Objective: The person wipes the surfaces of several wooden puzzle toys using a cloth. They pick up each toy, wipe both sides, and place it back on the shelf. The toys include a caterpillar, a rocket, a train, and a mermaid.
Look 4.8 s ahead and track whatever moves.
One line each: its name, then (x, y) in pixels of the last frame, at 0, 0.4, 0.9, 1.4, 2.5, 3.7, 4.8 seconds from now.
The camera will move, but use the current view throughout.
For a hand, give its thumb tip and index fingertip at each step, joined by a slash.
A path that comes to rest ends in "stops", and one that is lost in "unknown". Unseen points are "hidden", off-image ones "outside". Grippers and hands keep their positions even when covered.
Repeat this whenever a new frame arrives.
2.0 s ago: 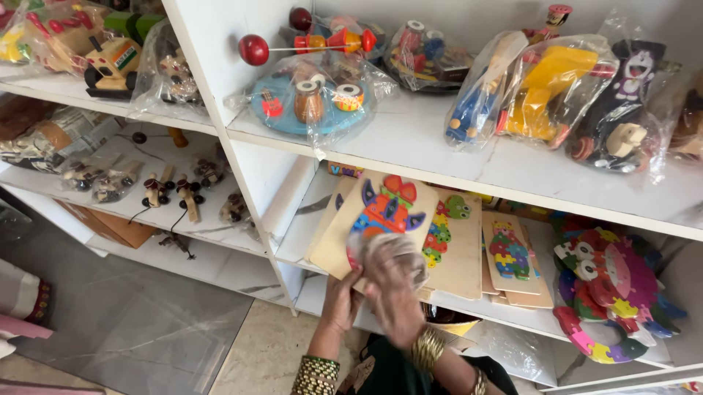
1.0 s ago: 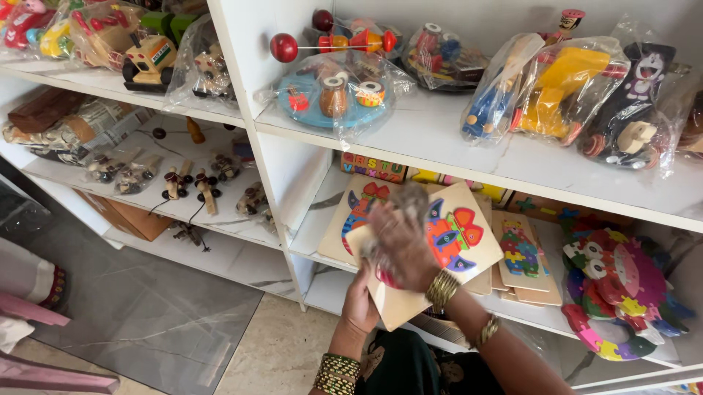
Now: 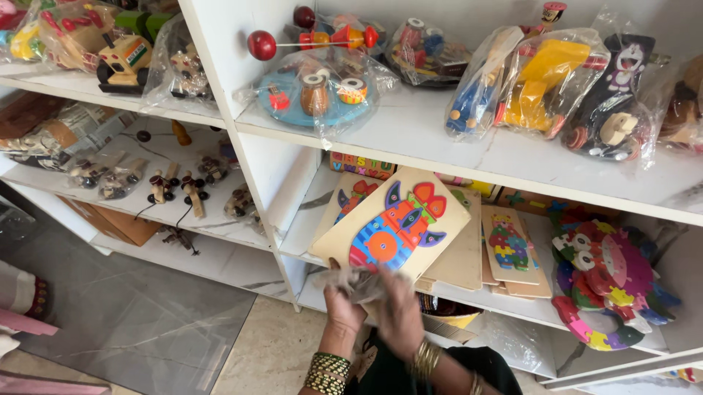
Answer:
grey wiping cloth: (360, 283) (418, 254) (438, 243) (439, 211) (449, 193) (468, 201) (475, 202)
wooden rocket puzzle board: (391, 233) (389, 238) (398, 241) (418, 254) (405, 260) (399, 260) (433, 277)
left hand: (331, 258)/(360, 255) (332, 259)/(356, 243) (335, 261)/(362, 244) (361, 264)/(385, 252) (334, 261)/(359, 249) (318, 262)/(342, 249) (418, 271)/(419, 260)
right hand: (380, 302)/(380, 266) (405, 271)/(405, 252) (430, 244)/(425, 229) (406, 230)/(405, 199) (439, 186)/(445, 174) (474, 204)/(472, 191) (482, 204)/(491, 187)

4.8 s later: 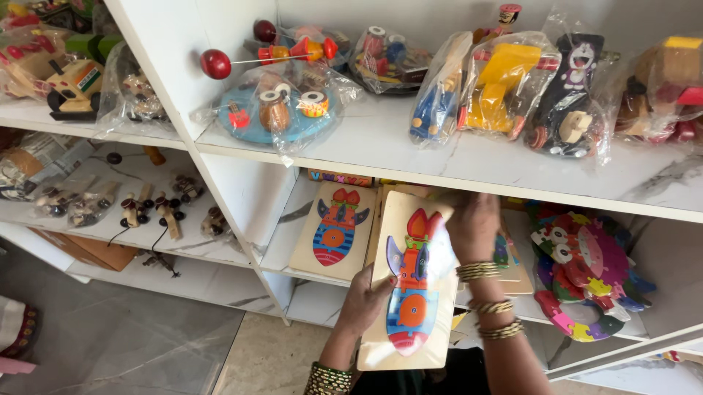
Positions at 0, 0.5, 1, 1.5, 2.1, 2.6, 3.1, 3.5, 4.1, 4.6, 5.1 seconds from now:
grey wiping cloth: (453, 202) (393, 213) (398, 203) (438, 202) (388, 202) (418, 208) (433, 199) (445, 203) (408, 217) (352, 307) (409, 216)
wooden rocket puzzle board: (415, 281) (416, 284) (422, 284) (415, 278) (423, 279) (414, 278) (397, 269) (400, 270) (366, 274) (376, 263) (385, 258)
left hand: (399, 276)/(400, 265) (402, 280)/(399, 271) (403, 283)/(401, 272) (394, 276)/(394, 270) (399, 276)/(402, 271) (392, 273)/(394, 266) (369, 267)/(372, 259) (369, 266)/(371, 258) (336, 267)/(339, 257) (341, 256)/(353, 254) (343, 252)/(359, 259)
right hand: (460, 204)/(468, 185) (398, 219)/(392, 204) (404, 216)/(396, 199) (457, 209)/(447, 190) (428, 203)/(419, 184) (432, 224)/(429, 190) (434, 212)/(435, 208) (443, 234)/(435, 235) (405, 222)/(409, 210) (360, 334)/(352, 300) (414, 221)/(419, 209)

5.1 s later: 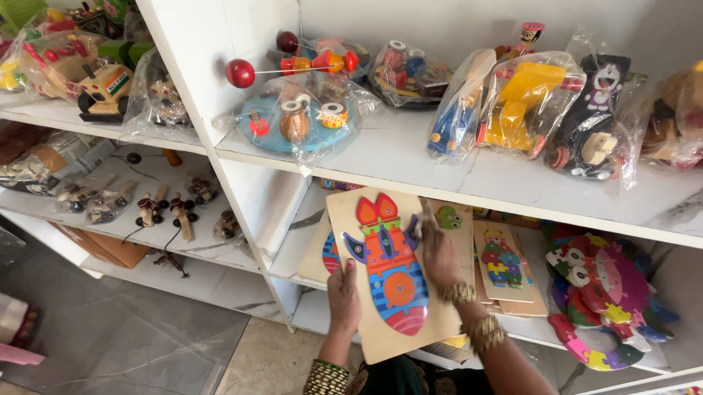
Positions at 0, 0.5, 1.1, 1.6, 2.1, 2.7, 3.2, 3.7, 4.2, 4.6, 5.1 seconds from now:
grey wiping cloth: (420, 228) (449, 294) (455, 251) (382, 277) (403, 262) (431, 212) (441, 223) (540, 237) (511, 241) (420, 260) (357, 281)
wooden rocket puzzle board: (393, 270) (408, 283) (426, 254) (420, 248) (421, 260) (398, 258) (402, 260) (434, 248) (453, 267) stops
left hand: (352, 262)/(367, 270) (370, 269)/(361, 260) (414, 295)/(413, 258) (355, 268)/(364, 256) (361, 275)/(370, 264) (337, 265)/(353, 258) (342, 267)/(355, 262) (415, 287)/(415, 273) (452, 311)/(467, 293) (427, 299)/(417, 282) (338, 255)/(307, 241)
right hand: (424, 234)/(429, 222) (458, 299)/(443, 299) (485, 240)/(470, 236) (359, 309)/(348, 267) (377, 260)/(378, 218) (428, 217)/(433, 194) (410, 218)/(443, 195) (564, 230)/(570, 232) (534, 229)/(552, 222) (427, 260)/(430, 236) (366, 283)/(368, 271)

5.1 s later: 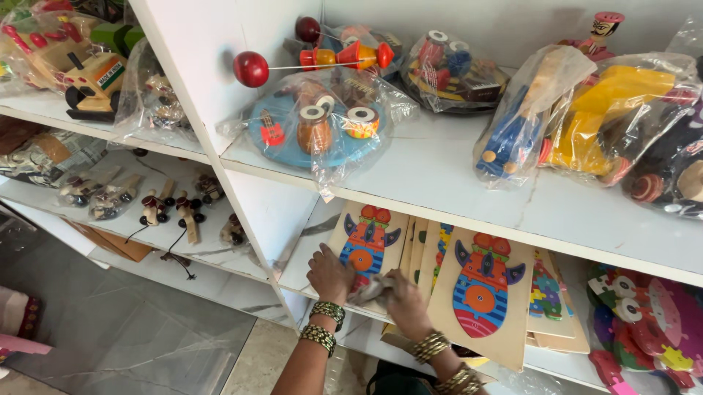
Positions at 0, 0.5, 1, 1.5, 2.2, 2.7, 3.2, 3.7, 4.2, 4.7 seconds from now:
grey wiping cloth: (371, 290) (357, 289) (420, 270) (398, 305) hidden hidden hidden hidden (501, 367) (419, 331)
wooden rocket puzzle board: (364, 249) (368, 247) (361, 255) (427, 321) (349, 250) (318, 220) (309, 233) (353, 226) (436, 313) (454, 311)
left hand: (352, 260)/(320, 244) (343, 244)/(340, 259) (326, 250)/(333, 253) (381, 308)/(388, 308) (304, 271)/(311, 267) (283, 286)/(290, 277) (269, 296)/(278, 291) (309, 274)/(320, 273) (379, 302)/(390, 301) (384, 312)/(384, 293)
right hand: (381, 293)/(383, 280) (373, 291)/(376, 276) (426, 274)/(426, 258) (385, 331)/(388, 289) (364, 271)/(366, 241) (376, 246)/(384, 225) (367, 227)/(372, 212) (354, 365)/(344, 355) (496, 349)/(475, 343) (398, 380)/(395, 342)

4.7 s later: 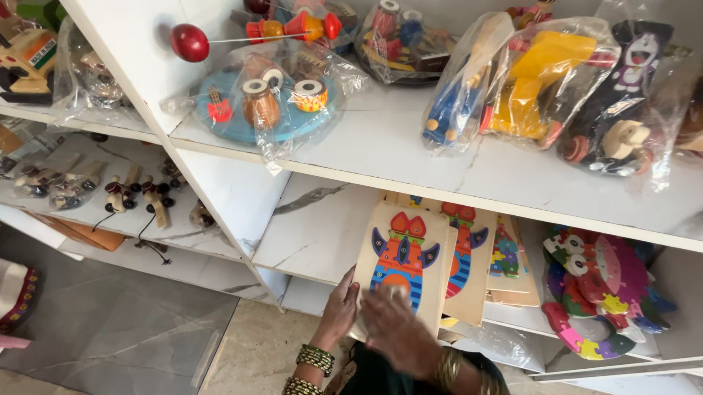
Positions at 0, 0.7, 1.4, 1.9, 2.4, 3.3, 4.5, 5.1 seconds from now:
grey wiping cloth: (389, 296) (387, 210) (391, 235) (441, 235) (386, 220) (444, 323) (482, 286) (395, 286)
wooden rocket puzzle board: (402, 272) (400, 281) (401, 281) (403, 276) (401, 279) (411, 267) (429, 243) (404, 259)
wooden puzzle board with green and red figure: (393, 342) (397, 352) (397, 352) (399, 352) (398, 350) (406, 335) (434, 279) (435, 234)
left hand: (357, 281)/(357, 264) (359, 285)/(354, 270) (355, 278)/(356, 264) (356, 278)/(360, 264) (354, 281)/(357, 268) (369, 276)/(372, 262) (433, 294)/(454, 258) (346, 274)/(368, 261)
right hand: (370, 342)/(366, 308) (373, 216)/(374, 198) (383, 251)/(378, 228) (427, 238)/(431, 213) (375, 229)/(370, 208) (437, 328)/(449, 300) (476, 282)/(488, 250) (387, 313)/(394, 269)

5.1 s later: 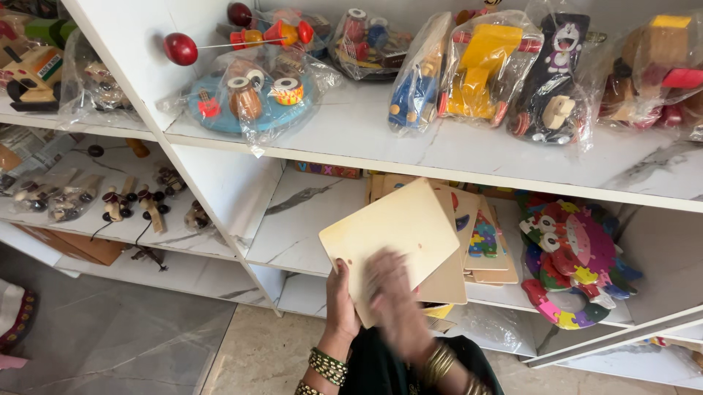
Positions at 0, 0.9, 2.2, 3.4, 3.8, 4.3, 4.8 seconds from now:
grey wiping cloth: (382, 272) (418, 210) (434, 248) (381, 292) (427, 255) (440, 208) (342, 248)
wooden rocket puzzle board: (390, 248) (386, 269) (388, 265) (399, 256) (383, 257) (393, 248) (381, 239)
left hand: (335, 264)/(357, 253) (325, 269)/(349, 263) (324, 264)/(339, 250) (347, 267)/(330, 250) (335, 262)/(331, 249) (351, 261)/(362, 260) (308, 254)/(326, 247)
right hand: (375, 297)/(380, 256) (403, 216)/(408, 195) (409, 264)/(414, 234) (367, 355)/(353, 313) (441, 251)/(419, 243) (454, 210)/(445, 195) (336, 281)/(340, 232)

